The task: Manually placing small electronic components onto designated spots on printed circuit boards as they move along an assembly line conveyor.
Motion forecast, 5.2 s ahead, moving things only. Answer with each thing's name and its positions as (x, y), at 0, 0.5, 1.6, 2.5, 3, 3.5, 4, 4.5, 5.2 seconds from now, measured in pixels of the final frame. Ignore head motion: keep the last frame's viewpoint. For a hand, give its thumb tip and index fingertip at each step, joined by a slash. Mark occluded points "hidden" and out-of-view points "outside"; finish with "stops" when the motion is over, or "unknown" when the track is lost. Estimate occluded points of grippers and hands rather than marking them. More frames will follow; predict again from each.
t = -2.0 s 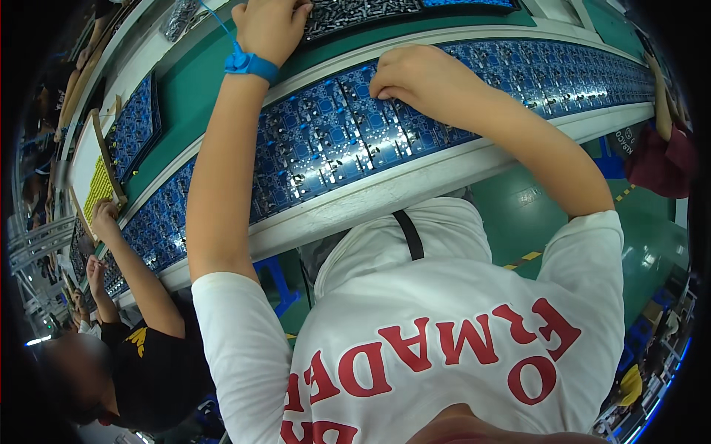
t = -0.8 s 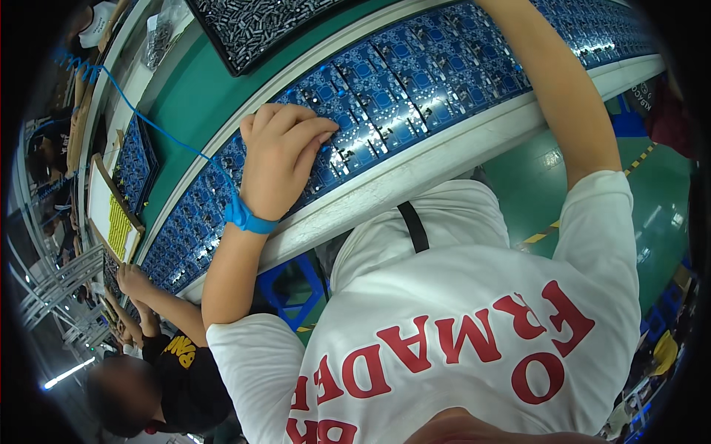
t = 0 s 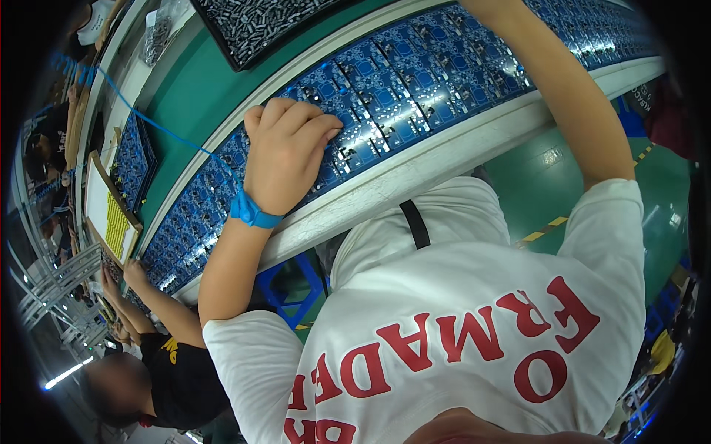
small black cylindrical capacitor: hidden hidden hidden (303, 151) (339, 172) hidden hidden hidden hidden
left hand: (326, 133)/(335, 125) (330, 131)/(341, 123) (269, 17)/(262, 23) (295, 156)/(303, 145) (322, 177)/(336, 165) (335, 173)/(340, 162) (273, 17)/(268, 22) (399, 161)/(403, 153) (382, 173)/(390, 160)
right hand: outside (414, 39)/(406, 40) (374, 115)/(365, 111) outside outside unknown

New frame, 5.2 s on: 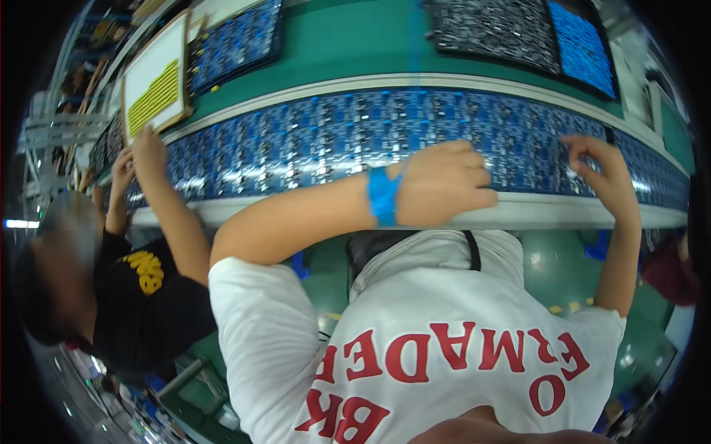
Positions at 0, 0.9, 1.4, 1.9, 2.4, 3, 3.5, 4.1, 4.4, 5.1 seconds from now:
small black cylindrical capacitor: hidden (451, 106) (455, 107) (481, 121) (475, 123) hidden hidden hidden hidden hidden
left hand: (465, 201)/(478, 195) (440, 107)/(451, 102) (448, 107)/(459, 100) (453, 112)/(480, 116) (447, 109)/(477, 118) (451, 15)/(451, 14) (457, 56)/(456, 54) (457, 82)/(453, 77) (471, 102)/(470, 96) (457, 115)/(459, 109)
right hand: (575, 163)/(577, 156) (488, 97)/(483, 90) (483, 99)/(477, 92) (541, 53)/(540, 45) (557, 55)/(555, 50) (572, 54)/(573, 52) (573, 67)/(569, 54) (586, 48)/(585, 43) (600, 57)/(597, 50) (570, 75)/(567, 67)

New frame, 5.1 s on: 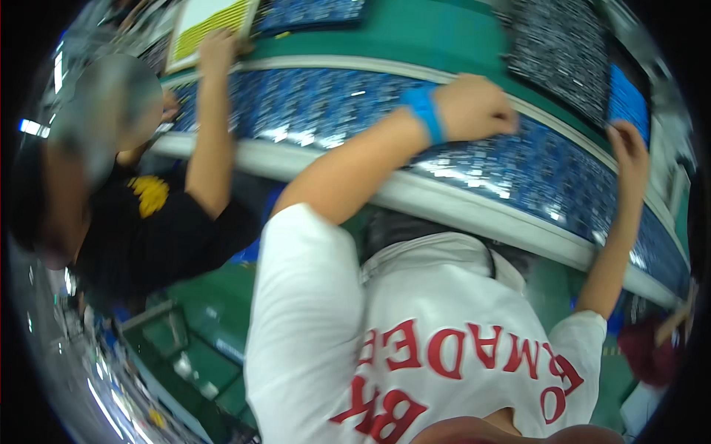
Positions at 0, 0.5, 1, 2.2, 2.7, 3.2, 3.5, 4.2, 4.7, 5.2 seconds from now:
small black cylindrical capacitor: hidden (501, 137) (501, 148) (503, 163) (501, 162) hidden hidden hidden hidden hidden
left hand: (507, 131)/(510, 126) (493, 134)/(500, 131) (491, 141)/(501, 142) (495, 156)/(505, 155) (493, 156)/(505, 156) (508, 136)/(514, 135) (512, 138)/(517, 134) (534, 96)/(540, 93) (555, 64)/(548, 61) (540, 90)/(541, 85)
right hand: (612, 130)/(611, 122) (539, 148)/(535, 141) (534, 149)/(532, 142) unknown

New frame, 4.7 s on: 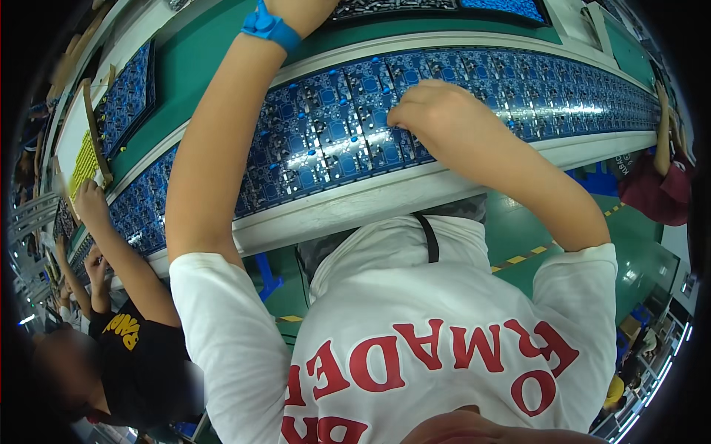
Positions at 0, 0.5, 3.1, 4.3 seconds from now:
left hand: outside (352, 24)/(353, 17) (358, 165)/(378, 146) outside
right hand: (411, 129)/(398, 121) (411, 131)/(396, 125) outside (418, 50)/(410, 46)

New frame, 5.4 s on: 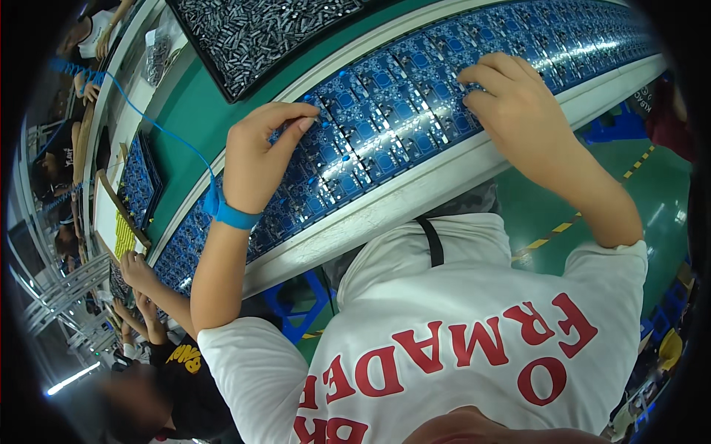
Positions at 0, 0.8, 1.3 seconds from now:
small black cylindrical capacitor: (317, 119) (338, 111) hidden
left hand: (306, 123)/(313, 113) (327, 112)/(335, 105) (250, 41)/(253, 34)
right hand: (482, 110)/(477, 100) (454, 122)/(445, 111) (390, 101)/(380, 93)

